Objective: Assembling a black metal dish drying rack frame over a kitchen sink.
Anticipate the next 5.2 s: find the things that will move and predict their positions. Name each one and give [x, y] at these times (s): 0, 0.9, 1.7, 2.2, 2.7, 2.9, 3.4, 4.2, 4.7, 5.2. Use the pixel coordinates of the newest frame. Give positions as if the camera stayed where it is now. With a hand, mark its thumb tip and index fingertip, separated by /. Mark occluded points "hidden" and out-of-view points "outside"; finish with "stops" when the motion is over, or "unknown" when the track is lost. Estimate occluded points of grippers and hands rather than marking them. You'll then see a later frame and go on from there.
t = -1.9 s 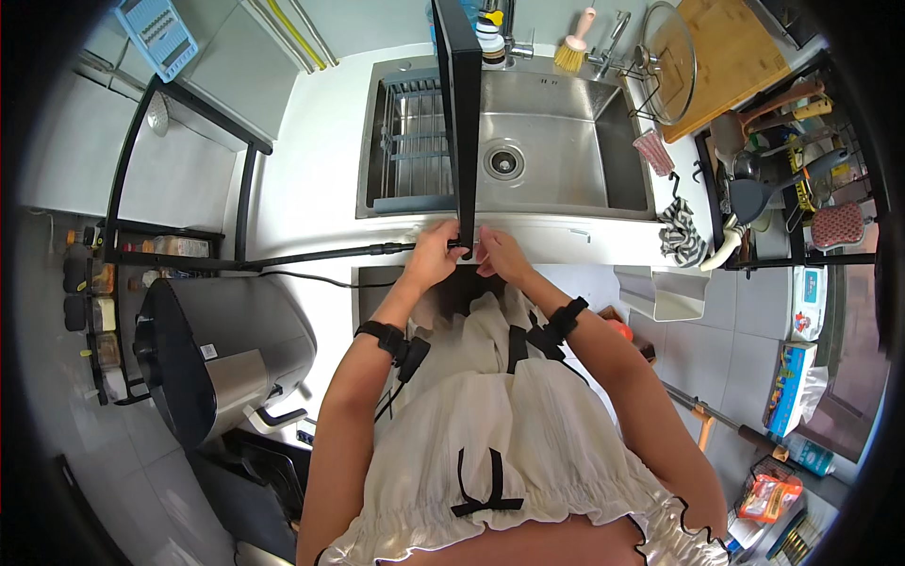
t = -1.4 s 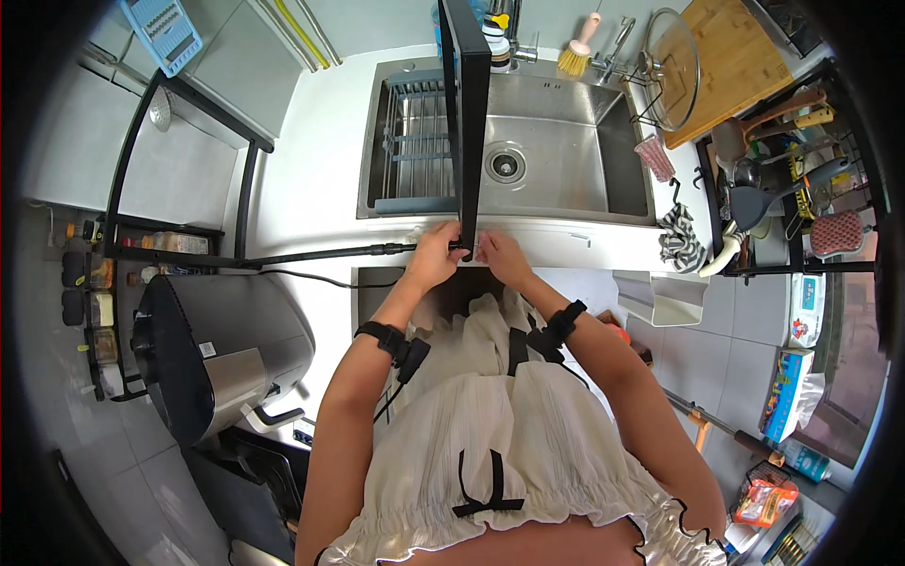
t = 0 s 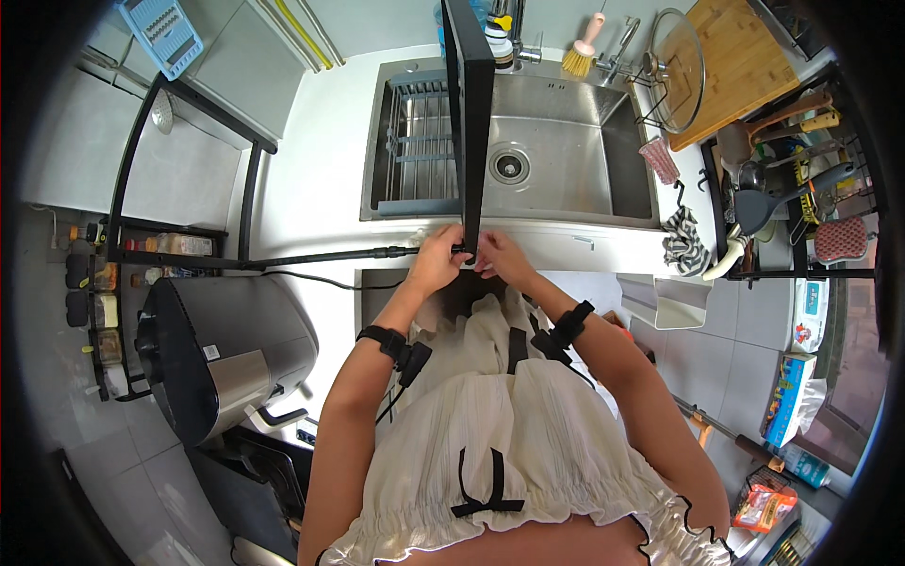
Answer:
left hand: [468, 256]/[466, 235] [469, 256]/[466, 236] [468, 255]/[468, 233] [467, 258]/[462, 241] [465, 254]/[465, 230] [462, 252]/[459, 228] [465, 244]/[459, 225] [475, 237]/[463, 213] [463, 245]/[462, 215] [476, 238]/[463, 218]
right hand: [482, 233]/[478, 254] [481, 236]/[480, 255] [481, 233]/[478, 252] [478, 239]/[477, 255] [479, 237]/[477, 258] [476, 237]/[476, 252] [477, 229]/[475, 241] [489, 226]/[490, 233] [586, 245]/[587, 237] [559, 260]/[564, 256]

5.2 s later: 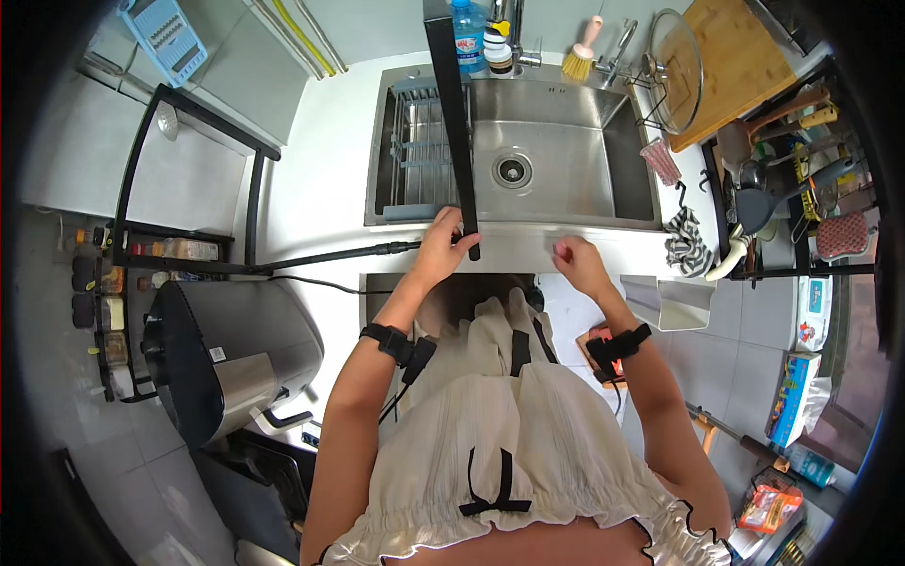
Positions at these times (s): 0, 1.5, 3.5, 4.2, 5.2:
black metal rack frame: [393, 246] [390, 251] [386, 243] [382, 246] [376, 241]
left hand: [478, 242]/[464, 222] [465, 252]/[463, 228] [470, 232]/[459, 211] [474, 243]/[464, 215] [372, 236]/[372, 237]
right hand: [561, 263]/[566, 258] [479, 233]/[483, 236] [489, 239]/[490, 226] [479, 46]/[433, 79] [512, 96]/[482, 148]

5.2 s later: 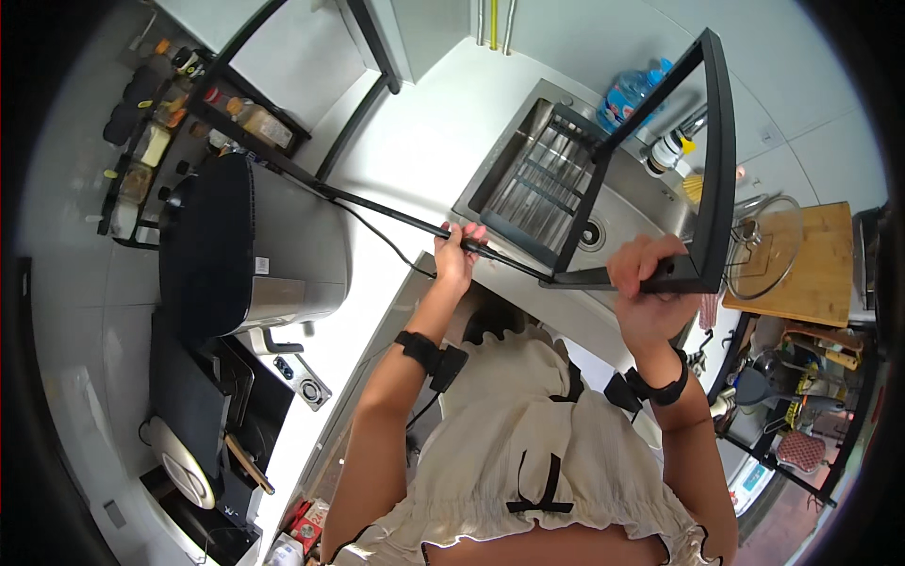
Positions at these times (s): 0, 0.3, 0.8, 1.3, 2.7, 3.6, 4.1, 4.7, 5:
left hand: [453, 226]/[450, 224] [437, 218]/[431, 220] [436, 217]/[436, 217] [396, 208]/[412, 209] [367, 213]/[356, 222] [555, 293]/[574, 287] [551, 292]/[554, 285] [552, 300]/[551, 289] [551, 303]/[552, 294]
right hand: [700, 264]/[649, 273] [692, 284]/[644, 291] [671, 279]/[630, 284] [678, 279]/[626, 283] [652, 298]/[586, 300] [645, 288]/[587, 277] [560, 261]/[546, 282] [543, 272]/[547, 272] [540, 290]/[544, 283]

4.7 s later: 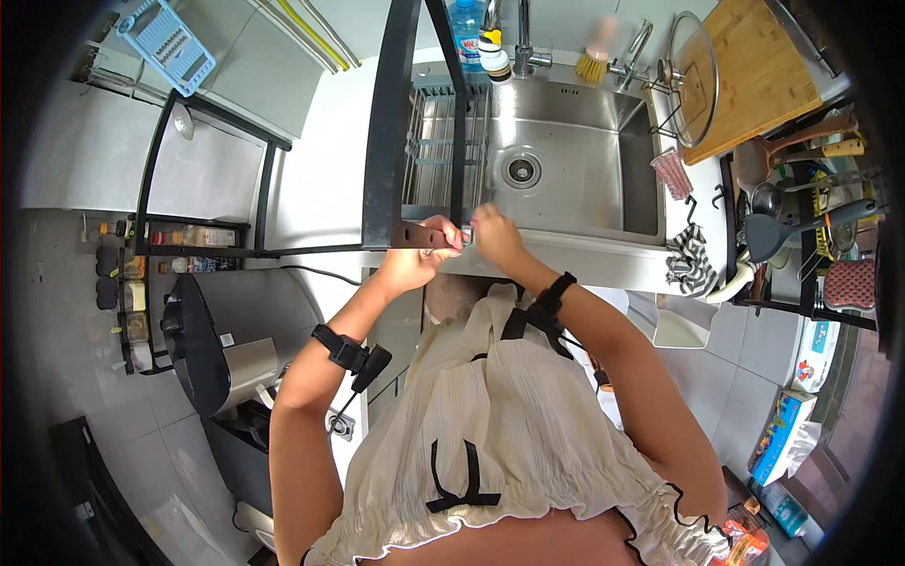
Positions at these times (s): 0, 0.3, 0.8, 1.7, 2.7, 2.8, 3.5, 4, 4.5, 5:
small metal hex key: [471, 231] [466, 238] [463, 244] hidden hidden hidden [473, 230] [472, 243] [472, 256] hidden
left hand: [460, 255]/[449, 245] [459, 258]/[449, 250] [450, 250]/[440, 244] [451, 238]/[442, 228] [458, 227]/[448, 216] [458, 226]/[448, 215] [457, 226]/[445, 218] [465, 241]/[452, 235] stops
right hand: [474, 230]/[480, 229] [475, 249]/[474, 240] [463, 245]/[467, 245] [469, 263]/[471, 245] [479, 244]/[477, 231] [476, 239]/[475, 228] [472, 229]/[476, 247] [470, 243]/[473, 255] [470, 260]/[471, 268] [468, 253]/[465, 263]

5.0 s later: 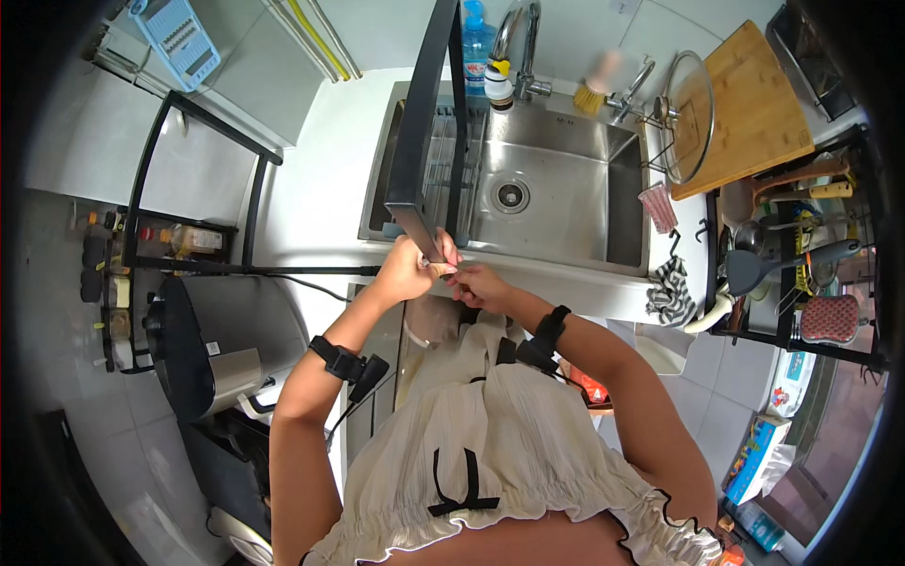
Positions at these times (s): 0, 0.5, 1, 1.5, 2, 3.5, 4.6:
black metal rack frame: [368, 270] [367, 269] [366, 275] [323, 285] [363, 274] [372, 271] [370, 271]
left hand: [452, 269]/[445, 261] [450, 267]/[442, 259] [458, 269]/[452, 255] [418, 278]/[397, 247] [294, 264]/[312, 262] [389, 268]/[386, 264] [394, 265]/[390, 260]
right hand: [453, 276]/[450, 286] [565, 244]/[565, 246] [634, 224]/[643, 204] [405, 224]/[424, 228] [429, 250]/[455, 262] [462, 265]/[493, 275] [468, 266]/[492, 274]

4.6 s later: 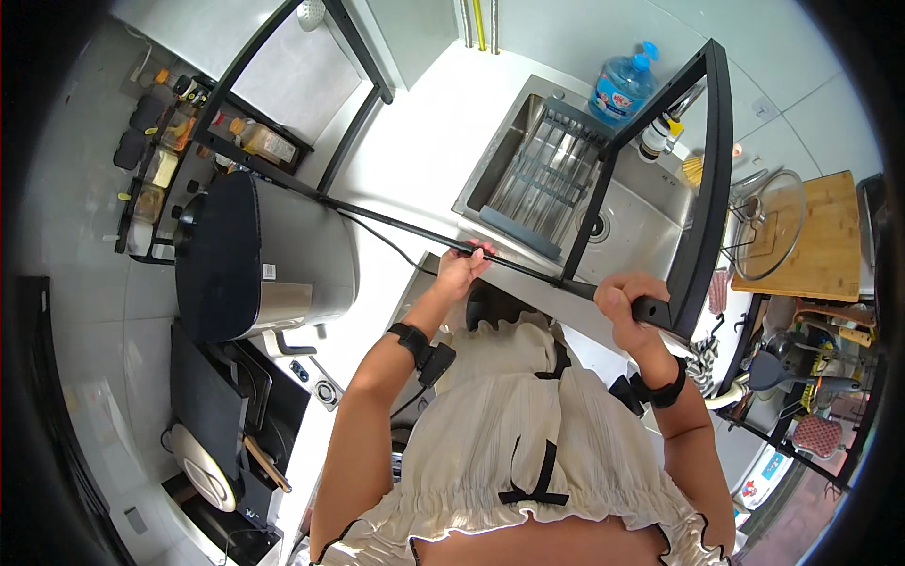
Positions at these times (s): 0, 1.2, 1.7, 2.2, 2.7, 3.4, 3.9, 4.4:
black metal rack frame: [474, 250] [473, 239] [491, 230] [508, 231] [554, 209] [627, 286] [611, 326] [608, 330]
left hand: [481, 250]/[476, 244] [357, 193]/[351, 191] [368, 193]/[340, 189] [371, 199]/[334, 206] [404, 189]/[362, 203] [462, 215]/[404, 212] [437, 258]/[405, 255] [452, 284]/[422, 278]
right hand: [605, 293]/[619, 307] [635, 252]/[649, 275] [652, 285]/[674, 305] [681, 331]/[703, 336] [740, 376]/[752, 386] [793, 449]/[789, 449] [781, 341]/[778, 355] [756, 264]/[757, 274]

